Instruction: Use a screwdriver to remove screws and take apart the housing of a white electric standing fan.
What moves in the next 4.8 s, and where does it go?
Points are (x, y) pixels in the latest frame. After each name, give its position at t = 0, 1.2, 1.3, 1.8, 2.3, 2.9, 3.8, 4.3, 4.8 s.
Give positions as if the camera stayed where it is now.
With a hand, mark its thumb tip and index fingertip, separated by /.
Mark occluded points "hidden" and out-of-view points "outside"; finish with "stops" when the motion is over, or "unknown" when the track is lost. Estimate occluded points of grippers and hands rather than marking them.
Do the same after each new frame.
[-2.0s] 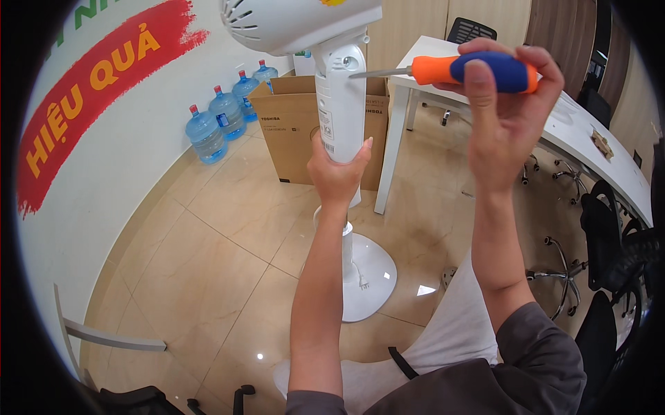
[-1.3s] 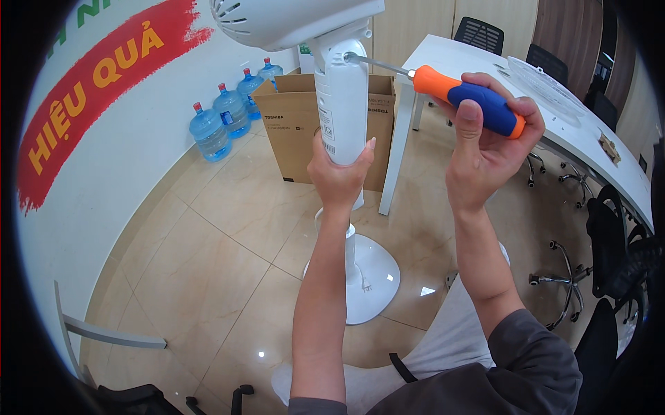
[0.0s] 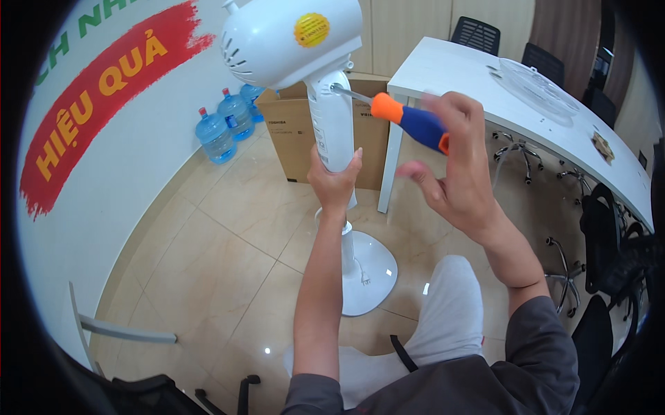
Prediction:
orange and blue screwdriver: (403, 116) (389, 142) (389, 140) (399, 140) (404, 136) (406, 133) (413, 121) stops
left hand: (360, 152)/(333, 141) (345, 121)/(364, 106) (348, 124)/(368, 105) (365, 132)/(376, 112) (365, 125)/(371, 101) (375, 119)/(373, 94) (278, 55)/(315, 51) stops
right hand: (417, 151)/(420, 120) (389, 178)/(419, 143) (394, 178)/(423, 141) (385, 202)/(423, 142) (413, 163)/(441, 139) (411, 158)/(436, 138) (398, 152)/(446, 103) (408, 138)/(434, 103) (402, 159)/(447, 108)

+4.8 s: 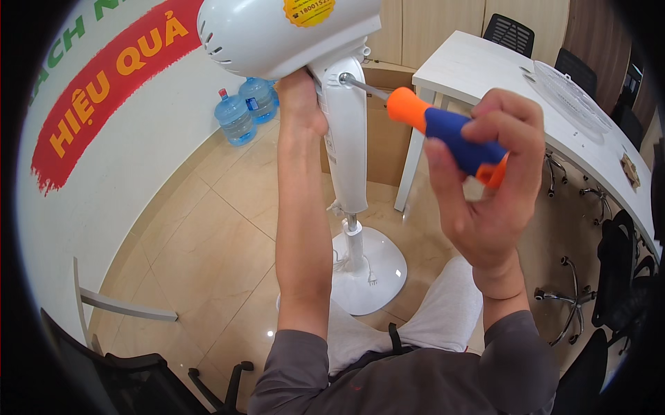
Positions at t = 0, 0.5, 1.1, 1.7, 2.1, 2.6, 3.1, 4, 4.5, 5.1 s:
orange and blue screwdriver: (432, 122) (436, 122) (432, 124) (436, 125) (431, 127) (431, 134) (438, 133) (445, 116) (446, 116) (436, 122)
left hand: (291, 40)/(333, 37) (286, 40)/(330, 37) (290, 42)/(331, 38) (295, 41)/(336, 38) (293, 44)/(332, 40) (300, 43)/(338, 38) (304, 41)/(342, 36) (305, 38)/(339, 33) (308, 44)/(332, 38) (304, 38)/(337, 34)
right hand: (417, 169)/(480, 111) (432, 163)/(503, 121) (439, 157)/(496, 109) (451, 156)/(514, 110) (442, 163)/(509, 122) (442, 167)/(513, 126) (435, 154)/(515, 103) (467, 143)/(506, 108) (456, 156)/(490, 101) (449, 147)/(493, 104)

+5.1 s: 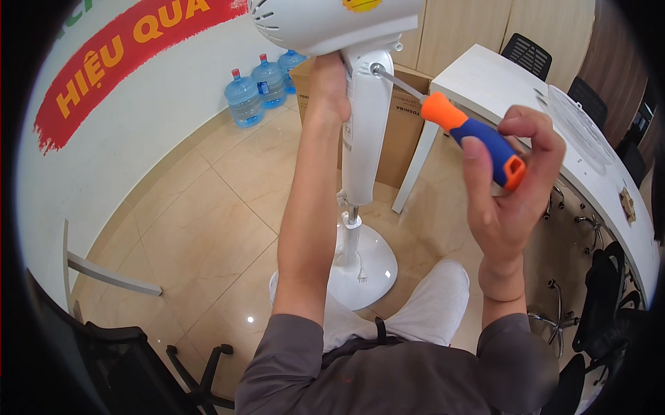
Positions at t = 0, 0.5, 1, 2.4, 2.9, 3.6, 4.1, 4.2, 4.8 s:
orange and blue screwdriver: (460, 127) (463, 116) (464, 114) (460, 119) (463, 117) (463, 115) stops
left hand: (337, 28)/(369, 30) (319, 53)/(343, 40) (327, 49)/(338, 43) (328, 49)/(343, 44) (328, 49)/(344, 46) (329, 48)/(345, 43) (334, 42)/(362, 37) (331, 43)/(359, 36) (328, 46)/(345, 44)
right hand: (468, 152)/(515, 119) (465, 131)/(504, 106) (455, 132)/(496, 102) (462, 135)/(504, 103) (458, 131)/(511, 103) (463, 133)/(509, 104) (466, 132)/(504, 105) (464, 131)/(505, 103) (465, 134)/(511, 103)

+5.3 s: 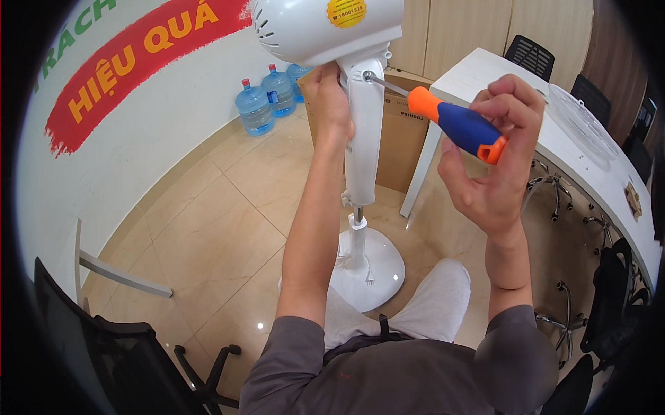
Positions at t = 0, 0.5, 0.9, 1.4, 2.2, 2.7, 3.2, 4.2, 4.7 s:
orange and blue screwdriver: (444, 115) (445, 114) (444, 115) (443, 115) (438, 115) (446, 111) (453, 109) (462, 106) (465, 115)
left hand: (329, 57)/(346, 54) (330, 60)/(347, 54) (336, 56)/(355, 51) (332, 60)/(350, 53) (331, 61)/(348, 54) (332, 55)/(349, 55) (332, 55)/(351, 53) (342, 56)/(363, 54) (340, 55)/(359, 53)
right hand: (449, 128)/(488, 95) (443, 140)/(486, 99) (445, 133)/(488, 96) (445, 131)/(491, 101) (449, 134)/(495, 106) (458, 129)/(498, 95) (456, 129)/(501, 98) (474, 127)/(516, 99) (481, 135)/(516, 108)

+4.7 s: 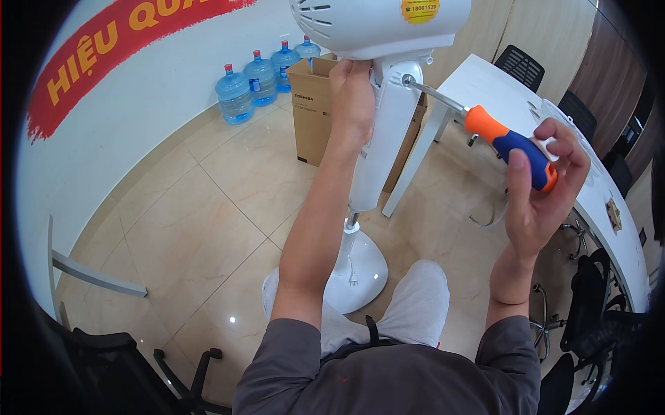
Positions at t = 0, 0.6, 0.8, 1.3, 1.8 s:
left hand: (364, 48)/(382, 49) (375, 44)/(402, 44) (374, 45)/(401, 43) (370, 45)/(398, 43) (366, 45)/(384, 42)

